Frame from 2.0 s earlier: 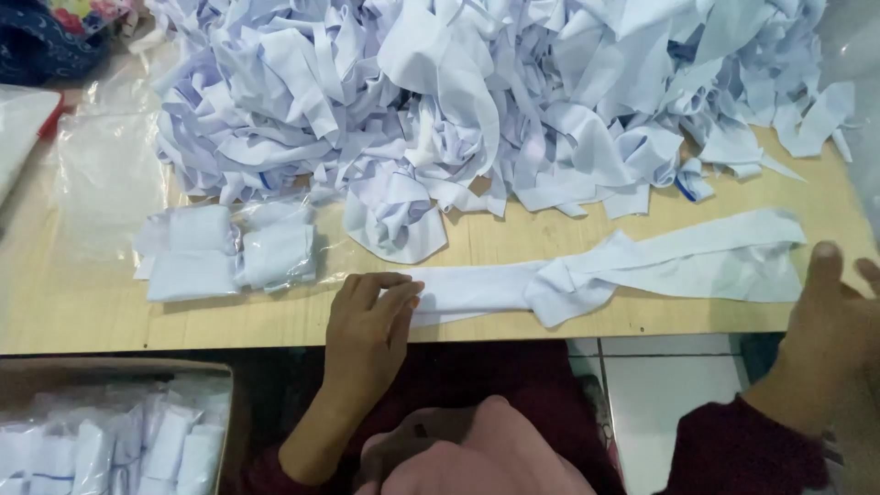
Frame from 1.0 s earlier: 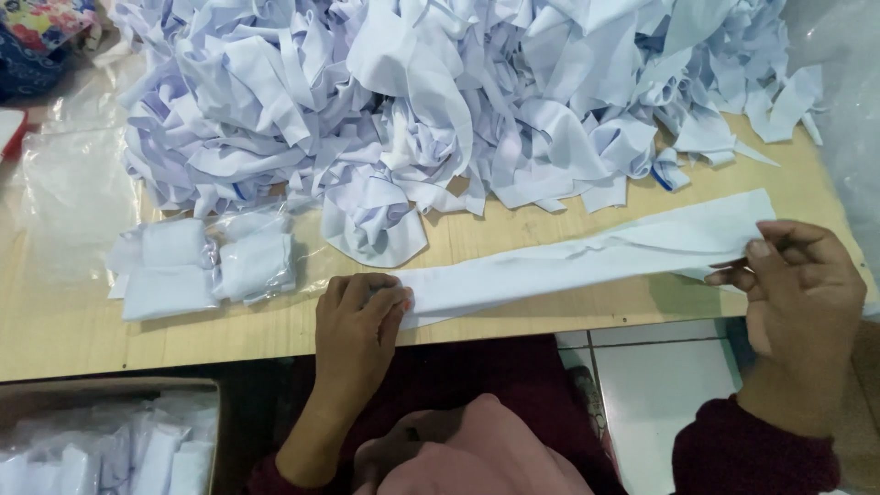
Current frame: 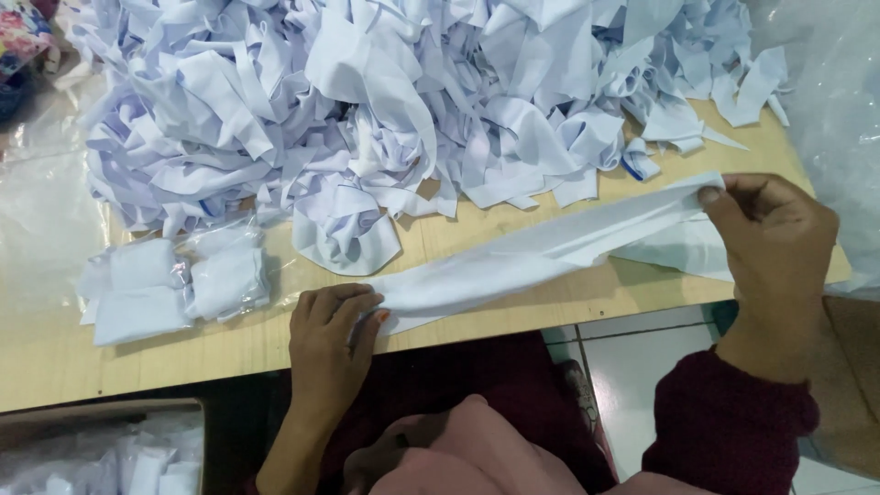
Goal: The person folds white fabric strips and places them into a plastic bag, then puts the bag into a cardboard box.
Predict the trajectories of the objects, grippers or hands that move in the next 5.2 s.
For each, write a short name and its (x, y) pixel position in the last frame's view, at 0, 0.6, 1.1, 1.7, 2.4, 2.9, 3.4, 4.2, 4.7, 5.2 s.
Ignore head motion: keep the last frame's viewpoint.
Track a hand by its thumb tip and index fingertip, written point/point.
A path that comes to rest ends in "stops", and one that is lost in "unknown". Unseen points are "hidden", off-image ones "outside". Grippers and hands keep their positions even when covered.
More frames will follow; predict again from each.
long white fabric strips: (550, 254) (544, 252) (558, 255) (547, 263) (563, 265) (528, 273) (431, 283) (433, 289) (368, 293) (381, 297)
left hand: (382, 308)/(378, 297) (387, 315)/(384, 296) (386, 314)/(385, 296) (385, 312)/(384, 298) (382, 312)/(384, 299) (380, 317)/(367, 284) (328, 302)/(322, 277) (363, 318)/(365, 314) (311, 319)/(316, 294) (334, 310)/(336, 308)
right hand: (707, 189)/(711, 183) (683, 202)/(685, 199) (770, 199)/(765, 189) (741, 247)/(730, 246) (744, 235)/(750, 242) (689, 241)/(699, 242) (383, 302)/(388, 278) (509, 284)/(523, 283) (354, 330)/(350, 321) (412, 313)/(447, 295)

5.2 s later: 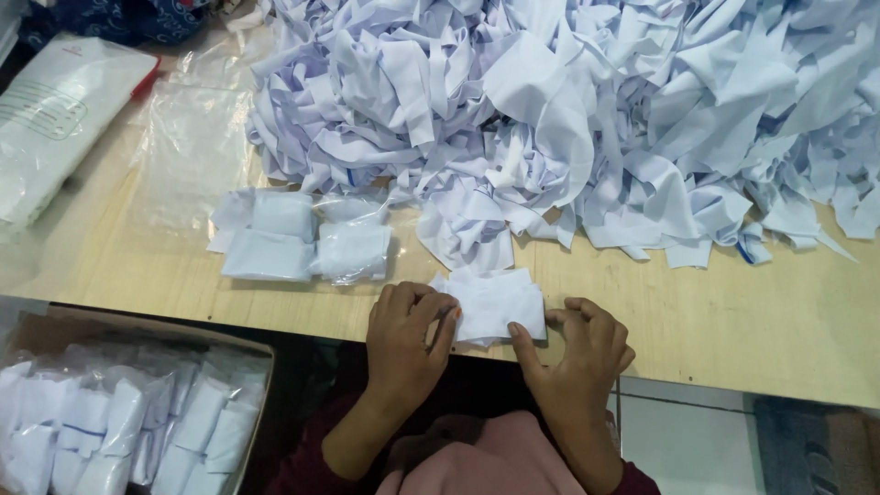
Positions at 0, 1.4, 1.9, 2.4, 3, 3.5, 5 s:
long white fabric strips: (492, 305) (483, 299) (497, 282) (489, 280) (486, 286) (481, 286) (545, 268)
clear plastic bag of folded fabric: (308, 238) (308, 238) (308, 238) (308, 238) (308, 238) (308, 238) (328, 268)
left hand: (453, 307)/(454, 305) (446, 336)/(442, 305) (507, 291)/(490, 272) (488, 292)/(474, 259) (487, 285)/(484, 273) (479, 282)/(484, 269) (418, 278)/(419, 273)
right hand: (513, 328)/(547, 320) (491, 311)/(495, 293) (520, 298)/(526, 280) (505, 303)/(512, 287) (499, 302)/(510, 295) (491, 312)/(498, 289) (558, 286)/(564, 264)

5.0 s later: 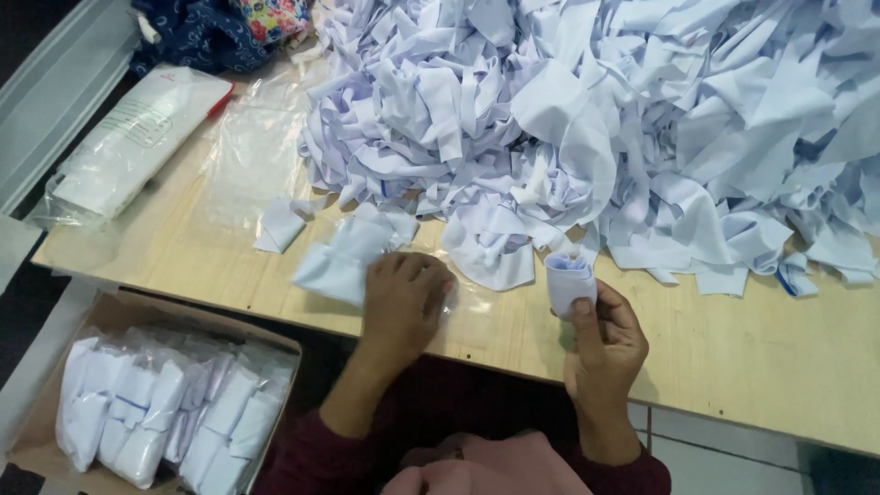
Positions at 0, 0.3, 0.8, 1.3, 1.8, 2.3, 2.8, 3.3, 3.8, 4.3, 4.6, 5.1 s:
long white fabric strips: (571, 285) (624, 311) (592, 344) (543, 345) (525, 296) (504, 269) (504, 249) hidden hidden hidden hidden hidden
clear plastic bag of folded fabric: (364, 268) (430, 301) (433, 302) (433, 305) (448, 299) (450, 297) (470, 294) (533, 313) (616, 298) (577, 323) (576, 322) (636, 353)
left hand: (446, 284)/(447, 279) (516, 327)/(511, 329) (533, 333)/(516, 335) (521, 323)/(522, 324) (485, 306)/(485, 289) (479, 278)/(470, 261) (508, 259)/(493, 253) (547, 266)/(540, 262) (565, 297)/(587, 298) (539, 381)/(540, 354) (539, 359)/(540, 342) (552, 359)/(521, 295)
right hand: (582, 302)/(590, 283) (637, 334)/(645, 315) (603, 363)/(613, 346) (536, 354)/(548, 339) (526, 312)/(537, 304) (524, 281)/(535, 256) (519, 256)/(530, 255) (584, 262)/(587, 246) (645, 362)/(646, 356) (601, 386)/(623, 360) (536, 396)/(552, 366) (732, 365)/(718, 371)

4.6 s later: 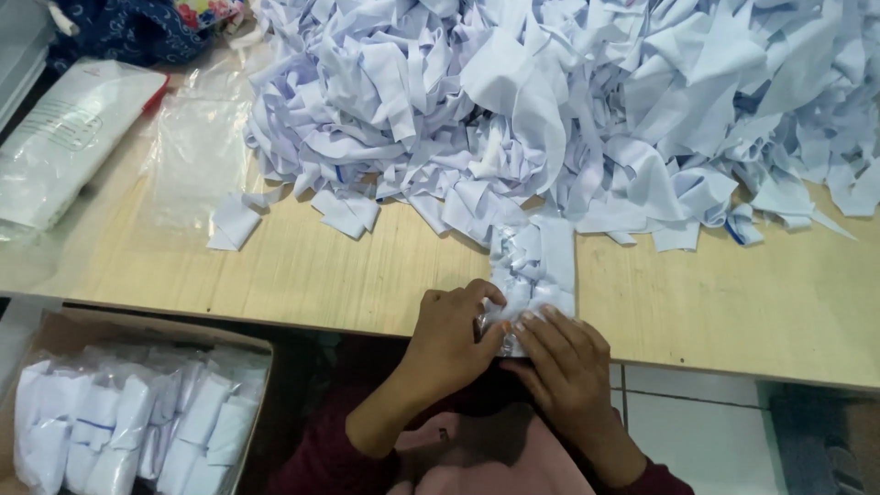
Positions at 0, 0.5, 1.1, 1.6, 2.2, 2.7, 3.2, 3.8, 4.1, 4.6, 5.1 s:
clear plastic bag of folded fabric: (533, 282) (590, 298) (517, 331) (399, 334) (170, 355) (119, 333) (69, 372) (54, 390) (86, 405) stops
left hand: (505, 324)/(504, 308) (513, 320)/(481, 264) (438, 346)/(452, 328) (270, 405)/(292, 362) (58, 445)/(94, 413) (7, 419)/(15, 415) (28, 420)/outside (7, 417)/outside (14, 334)/(4, 316) (67, 219)/(71, 204) (134, 156)/(132, 150)
right hand: (506, 360)/(517, 329) (682, 303)/(670, 310) (580, 311)/(572, 313) (429, 304)/(424, 317) (135, 315)/(136, 320) (107, 289)/(113, 289) (23, 370)/outside (14, 376)/outside (114, 264)/(115, 255) outside outside/(268, 11)

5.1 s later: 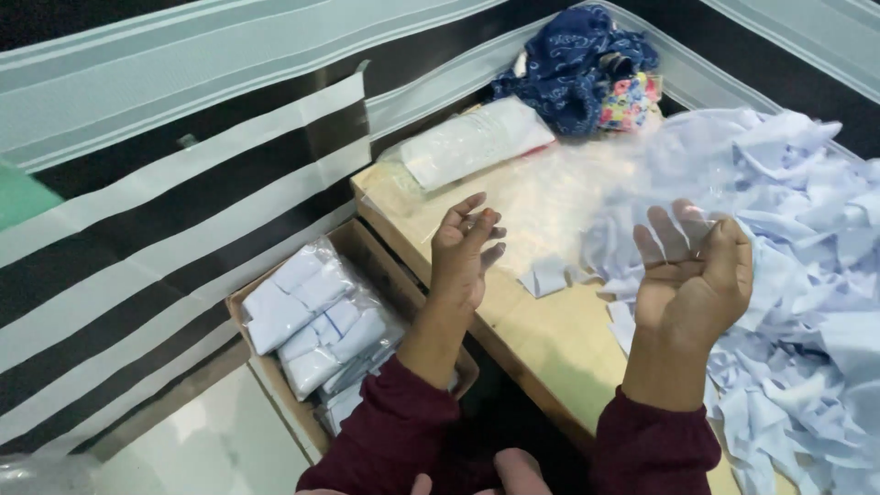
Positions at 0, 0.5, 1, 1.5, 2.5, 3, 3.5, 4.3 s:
empty clear plastic bag: (612, 206) (879, 359) (830, 417) (831, 446) (733, 447) (662, 358) stops
tapered white fabric strip: (824, 253) (824, 253) (824, 253) (824, 253) (824, 253) (824, 253) outside (840, 489)
left hand: (492, 211)/(482, 199) (732, 302)/(708, 264) (717, 334)/(708, 327) (752, 378)/(750, 370) (691, 379)/(674, 382) (781, 453)/(791, 399) (787, 379)/(787, 353) (781, 395)/(781, 380)
right hand: (728, 223)/(711, 227) outside outside (847, 480)/(863, 471) outside (856, 415)/(849, 396) outside outside

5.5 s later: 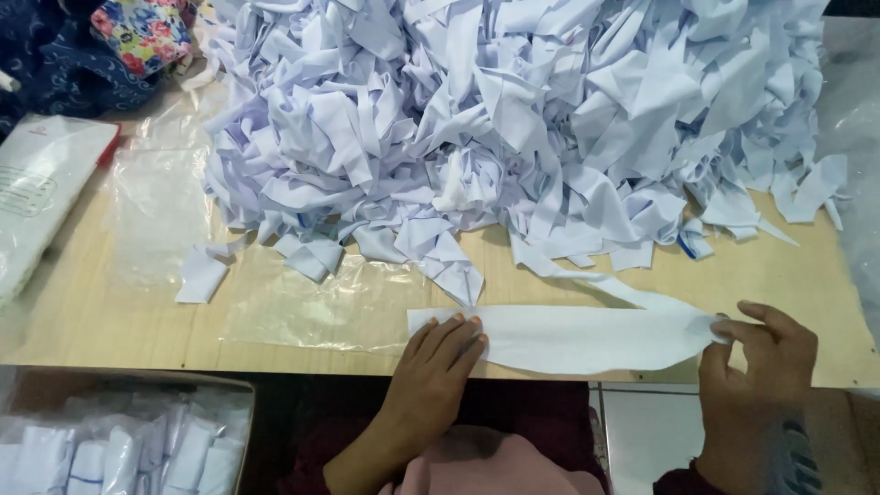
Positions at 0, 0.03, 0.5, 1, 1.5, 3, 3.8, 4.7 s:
tapered white fabric strip: (564, 338) (564, 339) (545, 342) (541, 321) (545, 323) (555, 329) (566, 336) (570, 342)
left hand: (466, 356)/(481, 340) (466, 358)/(484, 341) (473, 361)/(480, 343) (459, 353)/(464, 335) (456, 350)/(455, 329) (493, 334)/(486, 311) (509, 317)/(506, 318) (427, 328)/(429, 334)
right hand: (734, 328)/(716, 322) (741, 329)/(720, 319) (562, 297)/(569, 272) (825, 330)/(847, 320) (801, 330)/(803, 306) (676, 331)/(675, 320) (677, 335)/(675, 329) (710, 353)/(702, 358)

